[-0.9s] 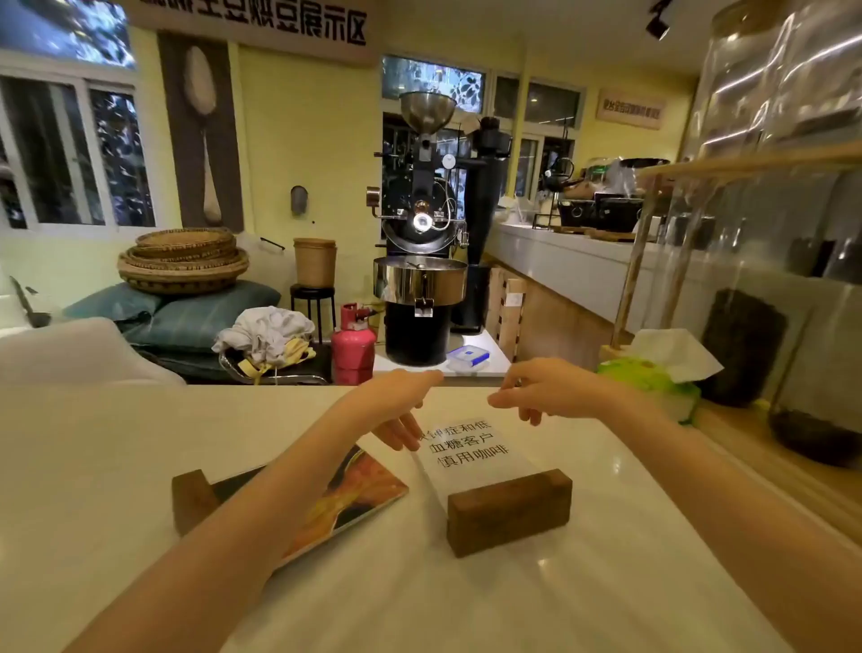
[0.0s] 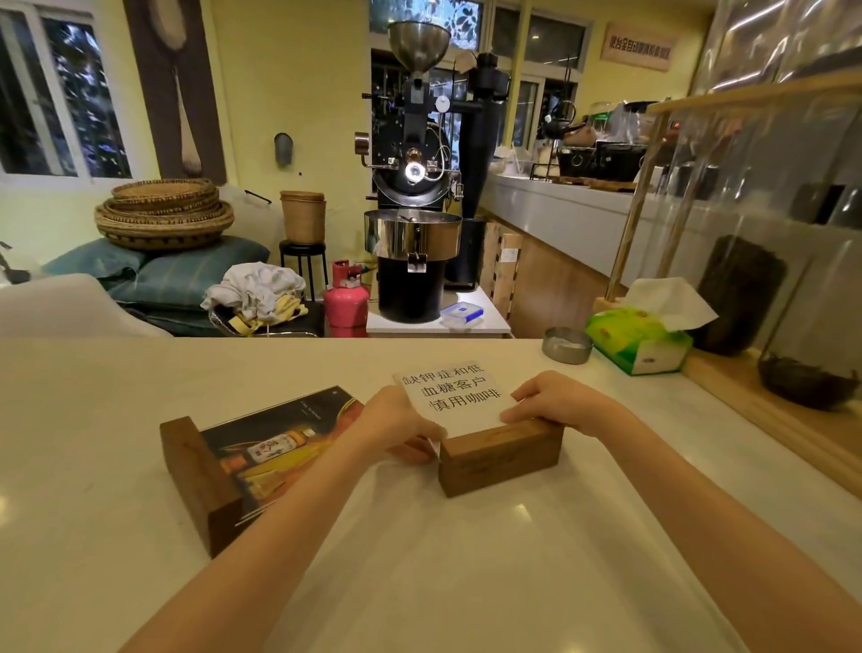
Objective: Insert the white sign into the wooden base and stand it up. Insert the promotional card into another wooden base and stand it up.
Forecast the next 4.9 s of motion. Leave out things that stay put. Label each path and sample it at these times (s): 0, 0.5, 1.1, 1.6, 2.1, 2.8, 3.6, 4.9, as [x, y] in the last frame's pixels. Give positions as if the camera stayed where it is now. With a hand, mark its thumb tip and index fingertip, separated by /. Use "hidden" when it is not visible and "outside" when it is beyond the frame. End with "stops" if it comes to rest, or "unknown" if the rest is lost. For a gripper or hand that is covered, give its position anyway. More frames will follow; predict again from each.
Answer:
white text sign with wooden base: [474, 424] [484, 380] [517, 392] [517, 397] [527, 392] stops
colorful promotional card with wooden base: [263, 458] [263, 458] [263, 458] [263, 458] [273, 462] [279, 452] [336, 394] [353, 404]
left hand: [445, 438]/[436, 427] [457, 409]/[437, 376] [477, 437]/[479, 389] [470, 431]/[459, 403] [323, 400]/[324, 395] [266, 428]/[253, 422] [320, 416]/[309, 376] [361, 453]/[315, 349]
right hand: [496, 418]/[510, 410] [510, 397]/[526, 364] [535, 421]/[552, 382] [519, 437]/[544, 443] [315, 492]/[315, 510] [281, 480]/[282, 474] [368, 438]/[380, 423] [545, 432]/[536, 385]

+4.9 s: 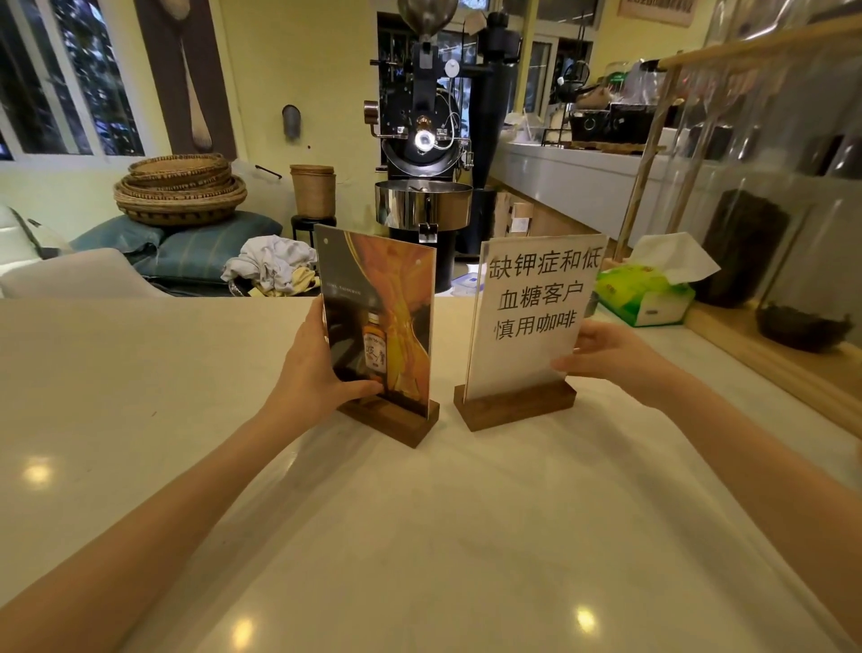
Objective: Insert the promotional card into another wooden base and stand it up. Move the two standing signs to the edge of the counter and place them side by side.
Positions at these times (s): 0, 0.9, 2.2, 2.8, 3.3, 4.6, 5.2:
white text sign with wooden base: [529, 330] [646, 330] [827, 355] [857, 356] outside [861, 361] [861, 361]
colorful promotional card with wooden base: [380, 333] [507, 302] [710, 289] [746, 292] [758, 287] [760, 280] [763, 276]
left hand: [386, 383]/[342, 294] [506, 345]/[473, 268] [686, 341]/[668, 254] [720, 336]/[702, 261] [741, 347]/[736, 275] [717, 350]/[714, 351] [734, 364]/[736, 361]
right hand: [549, 365]/[541, 325] [664, 369]/[664, 329] [846, 391]/outside outside outside [799, 233]/[803, 243] [811, 253]/[850, 258]

